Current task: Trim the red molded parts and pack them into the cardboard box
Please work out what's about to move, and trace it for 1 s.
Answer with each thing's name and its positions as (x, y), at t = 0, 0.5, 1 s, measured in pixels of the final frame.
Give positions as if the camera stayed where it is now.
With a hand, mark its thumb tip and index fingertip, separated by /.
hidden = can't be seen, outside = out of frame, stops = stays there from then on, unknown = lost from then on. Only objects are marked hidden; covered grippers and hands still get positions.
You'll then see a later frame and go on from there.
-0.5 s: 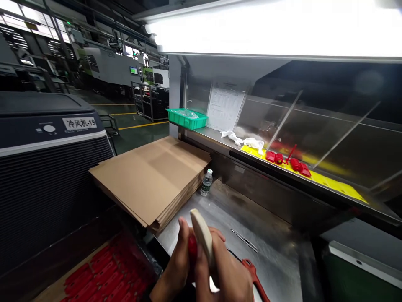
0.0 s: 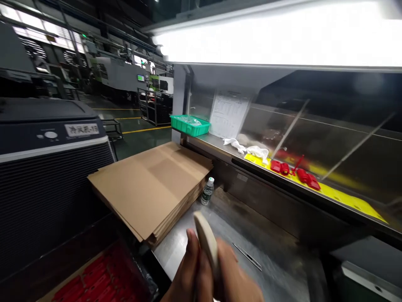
red molded part: (193, 252) (197, 240) (214, 249)
left hand: (189, 228)/(231, 255) (189, 208)/(210, 221) (215, 230)/(221, 238)

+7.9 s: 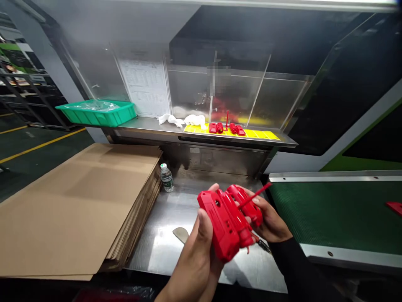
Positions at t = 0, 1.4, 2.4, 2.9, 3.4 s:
red molded part: (224, 223) (179, 237) hidden hidden (179, 266)
red molded part: (246, 206) (209, 221) hidden (201, 222) (201, 222)
thin red plastic sprue: (251, 199) (195, 225) hidden hidden hidden
left hand: (200, 209)/(212, 191) (181, 224)/(189, 223) unknown
right hand: (250, 198)/(238, 187) (212, 226)/(213, 216) unknown

